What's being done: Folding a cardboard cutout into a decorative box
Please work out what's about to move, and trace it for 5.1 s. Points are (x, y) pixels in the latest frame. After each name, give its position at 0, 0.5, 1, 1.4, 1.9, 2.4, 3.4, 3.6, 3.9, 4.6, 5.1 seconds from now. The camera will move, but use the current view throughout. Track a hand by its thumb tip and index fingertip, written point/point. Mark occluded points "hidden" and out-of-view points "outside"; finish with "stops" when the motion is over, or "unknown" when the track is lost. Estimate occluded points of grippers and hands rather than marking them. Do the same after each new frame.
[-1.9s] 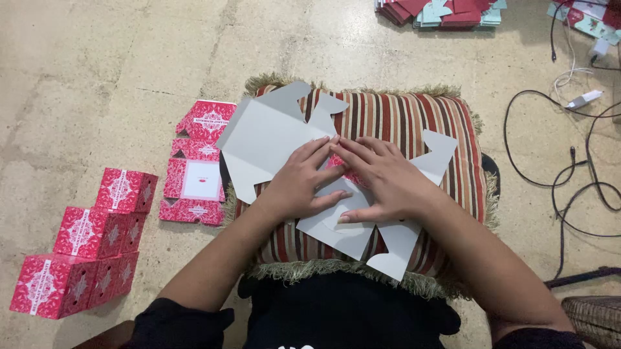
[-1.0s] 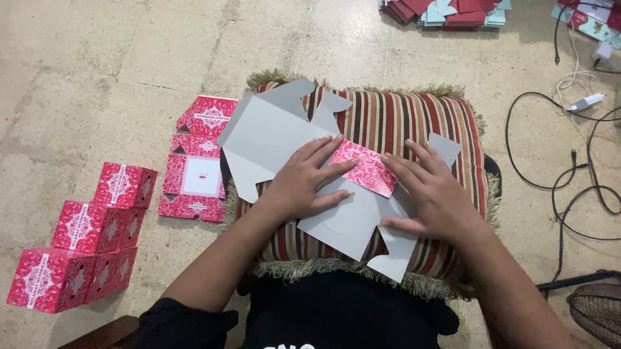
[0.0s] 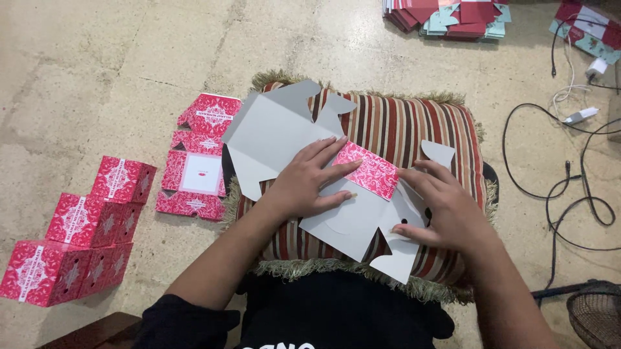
left hand: (348, 195)/(360, 163) (350, 197)/(355, 168) (352, 196)/(357, 168) (348, 197)/(360, 164) (352, 199)/(363, 163) (326, 257)/(356, 184) (359, 194)/(372, 172) (357, 198)/(372, 176) (347, 196)/(372, 175) (343, 188)/(364, 176) (343, 187)/(362, 177)
right hand: (393, 231)/(396, 174) (352, 221)/(348, 156) (356, 216)/(355, 159) (375, 226)/(381, 172) (394, 219)/(403, 173) (384, 220)/(394, 177) (389, 219)/(394, 177) (385, 218)/(389, 174) (388, 220)/(389, 176) (360, 240)/(342, 223) (350, 274)/(327, 222)

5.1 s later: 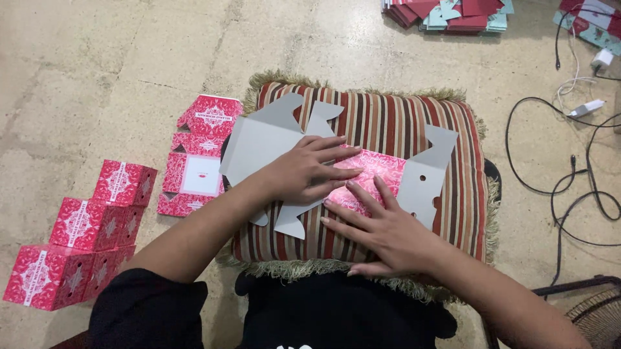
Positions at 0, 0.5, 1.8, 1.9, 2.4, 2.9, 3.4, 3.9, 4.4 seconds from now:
left hand: (340, 186)/(360, 176) (339, 185)/(358, 176) (340, 190)/(360, 176) (341, 195)/(360, 175) (340, 202)/(360, 175) (340, 215)/(361, 174) (341, 217)/(359, 176) (341, 215)/(358, 176) (343, 198)/(359, 174)
right hand: (348, 274)/(324, 222) (343, 276)/(320, 220) (344, 282)/(323, 221) (347, 285)/(325, 220) (351, 289)/(334, 219) (369, 275)/(360, 219) (378, 264)/(375, 223) (382, 214)/(372, 199) (356, 221)/(358, 170)

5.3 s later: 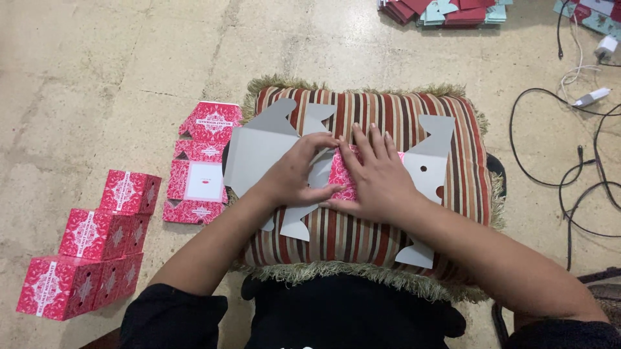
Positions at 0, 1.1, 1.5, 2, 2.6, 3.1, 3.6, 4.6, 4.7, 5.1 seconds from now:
pink patterned cardboard box cutout with grey inside: (343, 178) (342, 177) (343, 176) (344, 179) (357, 191) stops
left hand: (339, 192)/(335, 143) (342, 189)/(345, 165) (343, 190)/(346, 165) (341, 204)/(341, 157) (319, 287)/(348, 181) (325, 221)/(342, 184) (335, 209)/(346, 120) (332, 207)/(357, 191) stops
right hand: (323, 204)/(342, 142) (347, 210)/(363, 146) (364, 213)/(382, 150) (378, 228)/(394, 153) (408, 236)/(409, 160) (407, 230)/(409, 159) (409, 230)/(410, 160) (399, 207)/(393, 173) (394, 208)/(383, 176) (356, 238)/(345, 170)

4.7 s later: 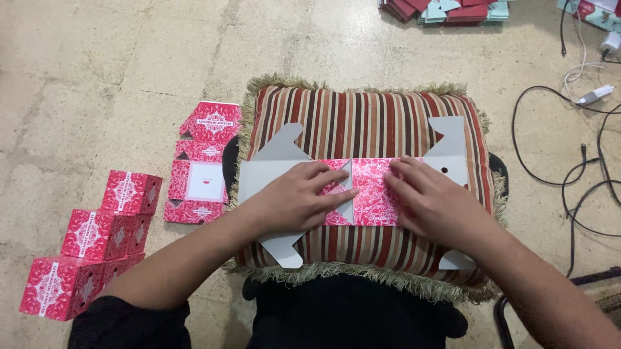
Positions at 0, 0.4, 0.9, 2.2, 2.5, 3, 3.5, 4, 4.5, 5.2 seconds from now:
left hand: (331, 209)/(355, 195) (335, 211)/(355, 194) (337, 213)/(355, 195) (332, 208)/(346, 199) (334, 209)/(351, 197) (330, 207)/(355, 195) (332, 211)/(344, 200) (332, 209)/(351, 197) (331, 205)/(358, 190) (320, 217)/(316, 145)
right hand: (395, 209)/(384, 176) (358, 239)/(346, 170) (335, 217)/(318, 147) (325, 223)/(322, 159) (335, 221)/(339, 162) (334, 230)/(348, 159) (321, 227)/(318, 159) (330, 221)/(331, 164) (379, 217)/(403, 146) (423, 238)/(440, 167)

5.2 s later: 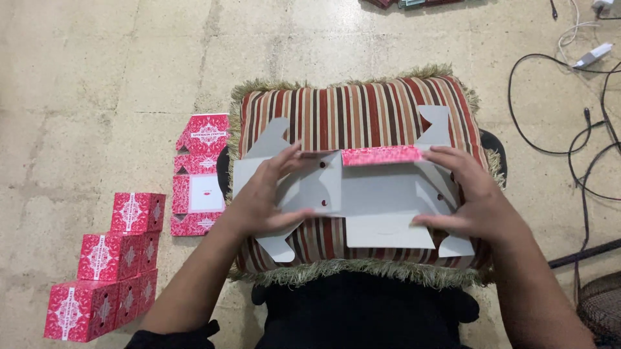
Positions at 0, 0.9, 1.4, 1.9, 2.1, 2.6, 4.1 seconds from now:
pink patterned cardboard box cutout with grey inside: (347, 188) (355, 178) (366, 168) (330, 169) stops
left hand: (312, 218)/(298, 147) (358, 261)/(365, 174) (343, 211)/(348, 194) (344, 198)/(342, 194) (342, 210)/(348, 199) (370, 190)/(374, 181) (381, 197)/(375, 174)
right hand: (418, 227)/(426, 154) (412, 174)/(440, 132) (486, 292)/(478, 206) (427, 286)/(437, 221) (419, 242)/(442, 207) (421, 181)/(429, 177) (402, 197)/(401, 178)

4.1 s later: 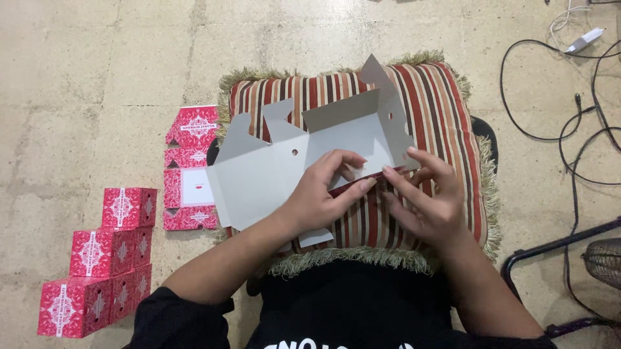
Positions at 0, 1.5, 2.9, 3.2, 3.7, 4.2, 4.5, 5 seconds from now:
left hand: (369, 186)/(363, 163) (340, 202)/(359, 173) (343, 117)/(330, 108) (343, 121)/(335, 118) (343, 120)/(341, 116) (341, 126)/(343, 119) (346, 124)/(350, 119) (350, 113)/(355, 108)
right hand: (389, 185)/(388, 166) (433, 114)/(442, 81) (385, 86)/(373, 75) (380, 87)/(370, 80) (385, 87)/(381, 80) (384, 84)/(383, 81) (382, 86)/(379, 86) (371, 97)/(370, 94)

